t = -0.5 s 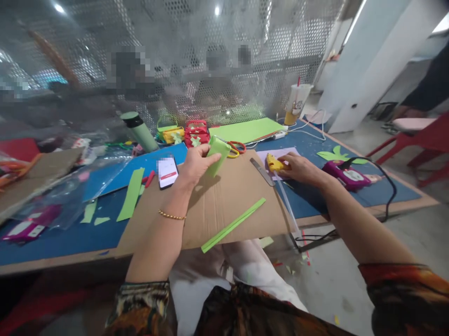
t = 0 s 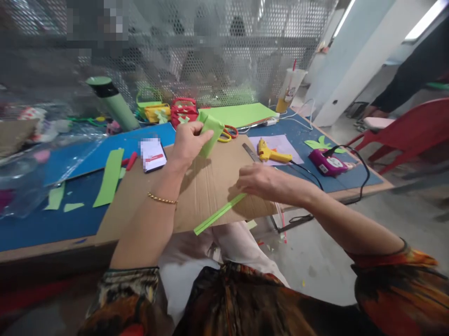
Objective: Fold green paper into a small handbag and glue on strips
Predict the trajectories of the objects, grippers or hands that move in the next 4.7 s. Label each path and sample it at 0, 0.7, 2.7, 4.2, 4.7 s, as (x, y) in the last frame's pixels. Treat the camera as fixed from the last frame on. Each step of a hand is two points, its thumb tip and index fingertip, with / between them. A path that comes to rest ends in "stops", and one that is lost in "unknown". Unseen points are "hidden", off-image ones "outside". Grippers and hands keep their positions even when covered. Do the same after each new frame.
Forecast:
yellow hot glue gun: (268, 153) (268, 153) (296, 161) hidden (286, 191)
folded green paper handbag: (210, 133) hidden (206, 169) stops
long green paper strip: (221, 213) (225, 168) (242, 156) (246, 157) (246, 157)
right hand: (242, 186)/(243, 193) (247, 178)/(254, 174) (290, 171)/(287, 174) unknown

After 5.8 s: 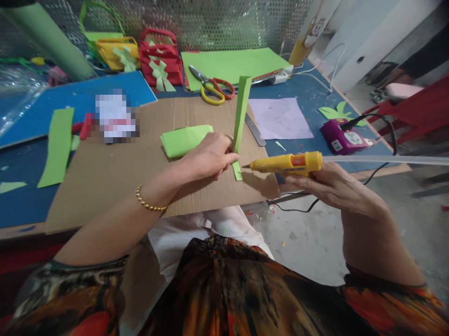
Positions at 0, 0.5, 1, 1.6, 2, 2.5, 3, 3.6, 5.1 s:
yellow hot glue gun: (289, 164) (280, 119) (288, 122) stops
folded green paper handbag: (185, 141) (185, 141) (185, 141) (191, 146) (188, 151) (194, 142) (197, 146) stops
long green paper strip: (239, 126) (224, 99) (193, 43) (263, 72) (261, 77) (273, 69) (272, 69) (266, 79) (266, 81)
left hand: (235, 159)/(229, 169) (235, 140)/(226, 154) (227, 114)/(213, 123) (202, 153)/(202, 130) (203, 150)/(200, 135) (207, 139)/(208, 119) (210, 144)/(212, 121) (213, 144)/(217, 119) (216, 136)/(216, 120)
right hand: (285, 179)/(284, 185) (280, 127)/(284, 122) (208, 127)/(218, 130) (218, 109)/(228, 119) (222, 114)/(228, 122) (226, 104)/(230, 116) (226, 111)/(229, 122) (220, 115)/(224, 126) (220, 116)/(222, 127)

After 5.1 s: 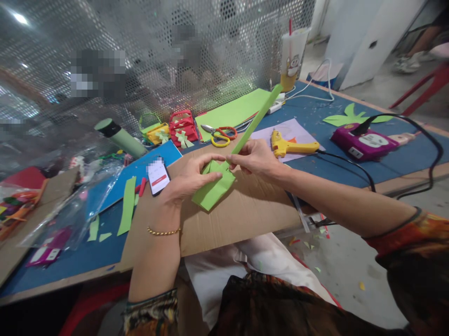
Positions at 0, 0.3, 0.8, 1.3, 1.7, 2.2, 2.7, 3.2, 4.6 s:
long green paper strip: (255, 124) (254, 124) (253, 126) (248, 130) (250, 128) (254, 130) (253, 129) (253, 128) (237, 108)
left hand: (226, 175)/(226, 160) (227, 175)/(227, 160) (225, 174)/(226, 157) (223, 172)/(225, 153) (225, 170)/(224, 162) (226, 171)/(213, 178) (221, 172)/(210, 177) (228, 175)/(215, 178) (220, 170)/(215, 171)
right hand: (226, 158)/(230, 166) (222, 159)/(230, 166) (223, 158)/(231, 165) (222, 169)/(222, 168) (223, 171)/(224, 171) (220, 174)/(223, 170) (222, 155)/(237, 162) (223, 157)/(238, 164) (224, 162)/(229, 161)

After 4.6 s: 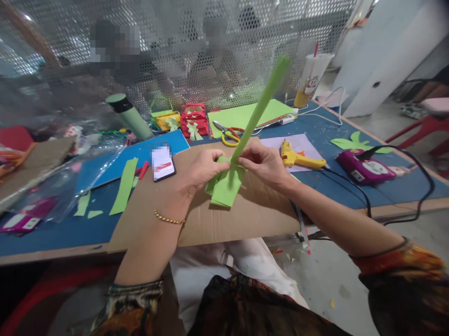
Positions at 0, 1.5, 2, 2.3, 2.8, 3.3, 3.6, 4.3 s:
folded green paper handbag: (225, 185) (224, 183) (225, 183) (226, 184) (226, 185) (227, 182) (223, 149) (231, 147)
long green paper strip: (260, 110) (218, 210) (218, 210) (219, 211) (219, 210) (219, 210) (235, 180) (245, 176)
left hand: (228, 167)/(225, 167) (227, 162)/(227, 166) (228, 162)/(226, 168) (229, 162)/(227, 168) (230, 164)/(226, 170) (236, 164)/(228, 165) (217, 135)/(213, 138) (227, 135)/(233, 138)
right hand: (235, 159)/(238, 160) (237, 167)/(229, 169) (236, 169)/(228, 170) (233, 172)/(228, 172) (227, 179)/(231, 172) (229, 177)/(238, 170) (228, 160)/(229, 151) (229, 163)/(231, 159)

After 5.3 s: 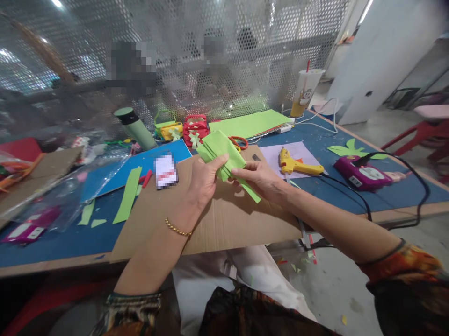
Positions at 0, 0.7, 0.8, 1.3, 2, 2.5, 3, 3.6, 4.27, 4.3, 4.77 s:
folded green paper handbag: (222, 154) (225, 151) (220, 150) (208, 141) (163, 139) (163, 137) (138, 135) (154, 135) (161, 136) stops
long green paper strip: (243, 184) (254, 183) (251, 177) (233, 158) (192, 141) (191, 137) (178, 129) (187, 133) (189, 135) stops
scissors with yellow and red handles: (238, 143) (238, 143) (238, 143) (238, 143) (225, 145) (238, 128) (221, 191) (204, 173) stops
left hand: (231, 155)/(222, 156) (239, 163)/(237, 163) (236, 159)/(231, 159) (221, 148)/(208, 149) (175, 137)/(170, 144) (173, 131)/(170, 142) (157, 126)/(157, 134) (172, 128)/(171, 137) (177, 127)/(179, 139) (178, 128)/(179, 139) (182, 130)/(179, 138)
right hand: (229, 173)/(232, 176) (231, 172)/(236, 172) (234, 162)/(239, 168) (317, 171)/(325, 182) (230, 151)/(233, 146) (232, 131)/(238, 127) (200, 190)/(209, 196) (182, 167)/(193, 168) (184, 166)/(196, 170) (184, 166)/(196, 171) (188, 164)/(197, 174)

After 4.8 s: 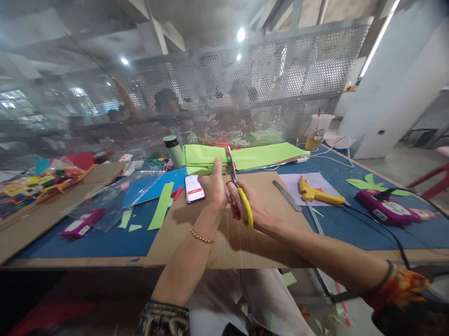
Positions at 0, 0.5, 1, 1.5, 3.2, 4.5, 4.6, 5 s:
folded green paper handbag: (205, 159) (206, 159) (209, 159) (224, 159) (254, 180) (256, 192) stops
long green paper strip: (225, 161) (226, 161) (228, 162) (228, 167) (248, 180) hidden hidden hidden
scissors with yellow and red handles: (239, 190) (239, 190) (240, 190) (255, 181) (263, 195) stops
left hand: (219, 155)/(215, 160) (221, 155)/(218, 163) (223, 156)/(219, 167) (238, 163)/(230, 159) (265, 188)/(262, 181) (262, 192)/(265, 194) (260, 192)/(263, 195) (258, 192)/(262, 197)
right hand: (224, 182)/(227, 192) (224, 181)/(229, 193) (224, 181)/(232, 192) (252, 183)/(255, 183) unknown

